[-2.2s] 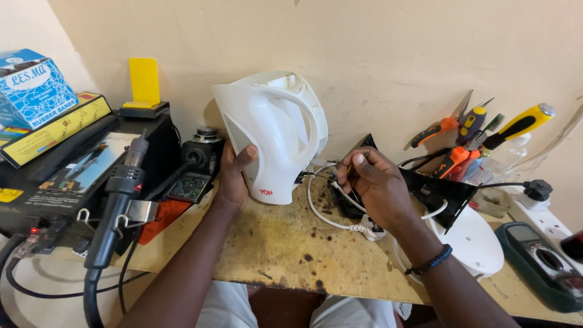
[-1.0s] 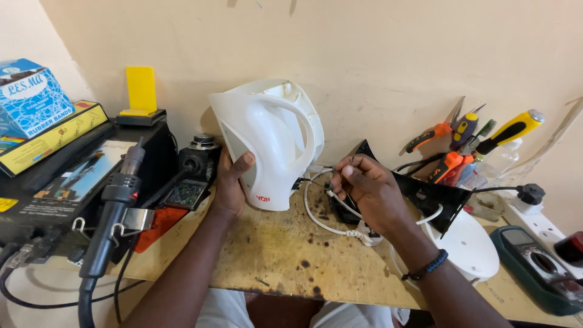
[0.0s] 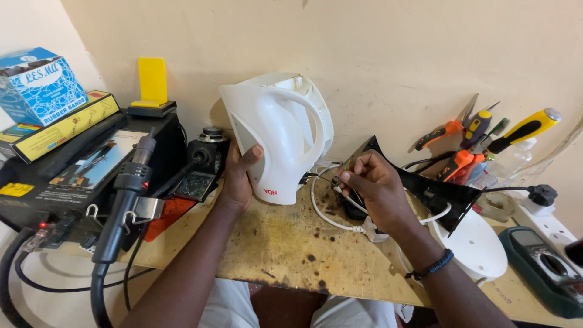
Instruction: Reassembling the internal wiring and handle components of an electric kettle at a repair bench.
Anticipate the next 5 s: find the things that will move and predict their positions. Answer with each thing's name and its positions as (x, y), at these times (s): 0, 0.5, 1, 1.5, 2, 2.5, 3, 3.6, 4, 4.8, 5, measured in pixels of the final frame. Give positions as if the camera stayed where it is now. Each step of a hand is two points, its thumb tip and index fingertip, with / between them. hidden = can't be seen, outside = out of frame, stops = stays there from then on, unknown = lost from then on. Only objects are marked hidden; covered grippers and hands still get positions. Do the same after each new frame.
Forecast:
white electric kettle body: (277, 138) (277, 137) (277, 136) (281, 138) (292, 142) stops
white cable with wire ends: (353, 202) (350, 198) (353, 202) (355, 204) (367, 205) (374, 208) (375, 206) (353, 188) (369, 203) stops
left hand: (266, 139)/(259, 122) (265, 138)/(257, 123) (266, 139)/(258, 122) (270, 146)/(257, 125) (293, 168)/(261, 125) (349, 200)/(349, 182) (342, 193)/(349, 180) (352, 189)/(354, 183) (353, 193)/(355, 188) (346, 186)/(343, 183) (346, 184)/(342, 182)
right hand: (345, 173)/(353, 172) (344, 173)/(335, 167) (345, 175)/(337, 174) (348, 175)/(340, 171) (349, 178)/(344, 176) (354, 183)/(350, 180) (383, 160)/(378, 155) (347, 177)/(359, 184) (340, 173)/(354, 183) (361, 158)/(366, 141) (359, 159)/(364, 145)

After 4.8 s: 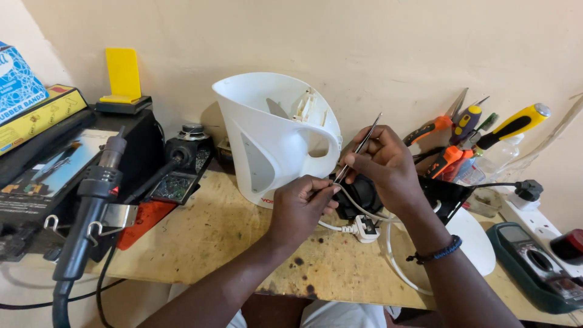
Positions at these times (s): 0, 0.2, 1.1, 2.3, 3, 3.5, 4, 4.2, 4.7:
metal tweezers: (359, 149) (358, 150) (348, 158) (345, 166) (353, 168) (357, 175) (364, 164) (366, 171) (373, 162)
white cable with wire ends: (355, 205) (355, 204) (356, 203) (331, 194) (358, 207) stops
left hand: (334, 187)/(330, 183) (334, 185)/(329, 183) (326, 189)/(328, 184) (323, 194)/(325, 199) (321, 192)/(325, 190) (325, 195)/(328, 192) (326, 189)/(335, 190) stops
right hand: (349, 157)/(355, 139) (347, 159)/(352, 144) (336, 169)/(341, 157) (330, 182)/(333, 174) (331, 187)/(333, 181) (334, 194)/(334, 188) (352, 171)/(358, 167) (348, 181)/(349, 179) (371, 166)/(372, 157)

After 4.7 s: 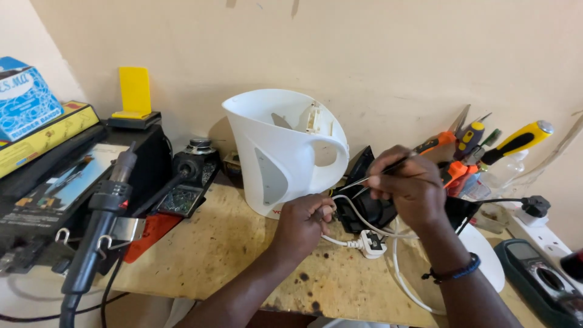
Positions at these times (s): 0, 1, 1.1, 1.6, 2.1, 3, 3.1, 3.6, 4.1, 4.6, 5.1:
metal tweezers: (373, 176) (363, 177) (360, 177) (358, 171) (355, 181) (362, 189) (363, 178) (365, 170) (360, 168) stops
right hand: (372, 180)/(373, 171) (358, 181)/(357, 175) (355, 182)/(354, 177) (342, 184)/(341, 181) (338, 197)/(337, 192) (342, 197)/(337, 195) (342, 193)/(341, 189) (346, 183)/(347, 176) (342, 184)/(344, 182) (341, 191)/(340, 187) (344, 194)/(339, 191)

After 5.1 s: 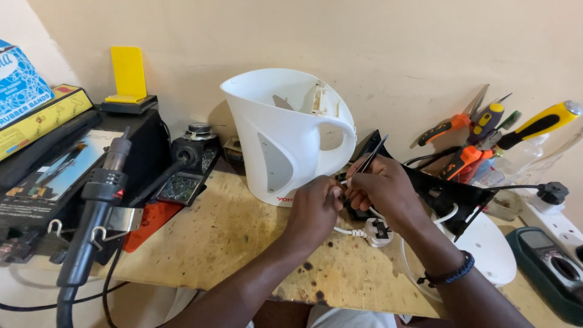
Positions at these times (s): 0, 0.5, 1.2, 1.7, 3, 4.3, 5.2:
metal tweezers: (368, 159) (376, 165) (386, 158) (384, 158) (387, 160) (373, 188) (389, 167)
white cable with wire ends: (374, 211) (349, 181) (373, 207) (372, 207) (372, 207) (341, 189) (367, 205)
left hand: (334, 187)/(338, 194) (335, 182)/(347, 189) (340, 179)/(352, 178) (338, 179)/(351, 177) (339, 178)/(350, 178) (334, 181)/(346, 187) (335, 181)/(347, 187)
right hand: (351, 182)/(346, 179) (357, 180)/(350, 176) (367, 166)/(364, 163) (362, 168)/(357, 166) (366, 171)/(358, 168) (351, 190)/(343, 189) (365, 176)/(365, 168)

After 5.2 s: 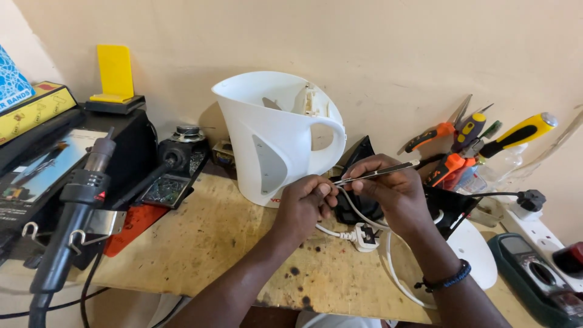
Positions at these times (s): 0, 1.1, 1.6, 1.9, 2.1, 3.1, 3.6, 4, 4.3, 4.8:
metal tweezers: (377, 173) (371, 184) (371, 176) (372, 181) (372, 185) (413, 158) (386, 158) (382, 195) hidden hidden
white cable with wire ends: (356, 210) (360, 213) (360, 213) (362, 214) (363, 214) (361, 214) (363, 213) (362, 212) (332, 188) (335, 193)
left hand: (324, 185)/(336, 192) (327, 186)/(337, 189) (327, 185)/(337, 190) (328, 186)/(336, 189) (328, 187)/(336, 191) (329, 185)/(340, 185) (328, 188)/(336, 187) (327, 186)/(334, 176) (325, 180)/(333, 169) (327, 184)/(344, 179)
right hand: (354, 181)/(354, 174) (346, 190)/(346, 190) (344, 190)/(345, 181) (340, 196)/(344, 184) (341, 196)/(346, 186) (376, 165)/(383, 158) (384, 180)/(384, 167) (381, 181)/(381, 181) (329, 197)/(325, 176) (332, 189)/(321, 182)

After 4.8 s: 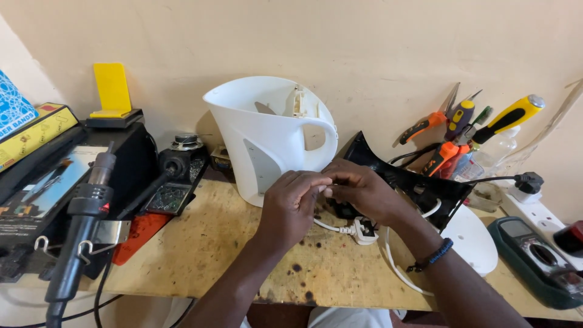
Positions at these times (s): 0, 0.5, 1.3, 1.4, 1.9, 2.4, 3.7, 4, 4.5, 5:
white electric kettle body: (270, 140) (272, 141) (263, 144) (262, 142) (256, 141) (264, 142) stops
white cable with wire ends: (326, 189) (359, 207) (346, 201) (344, 199) (329, 188) (325, 181) (341, 200) (340, 199) (316, 177) (309, 174)
left hand: (316, 181)/(332, 175) (296, 176)/(216, 135) (269, 153)/(237, 129) (270, 149)/(238, 124) (260, 147)/(232, 130) (268, 157)/(230, 133) (264, 153)/(233, 135) (264, 152)/(231, 133) (266, 152)/(229, 134) (268, 153)/(232, 134)
right hand: (323, 186)/(313, 179) (329, 185)/(322, 182) (339, 166)/(332, 159) (328, 177)/(326, 172) (323, 173)/(319, 170) (323, 173)/(320, 170) (352, 162)/(346, 163) (342, 166)/(342, 161) (315, 176)/(313, 176) (314, 174)/(312, 177)

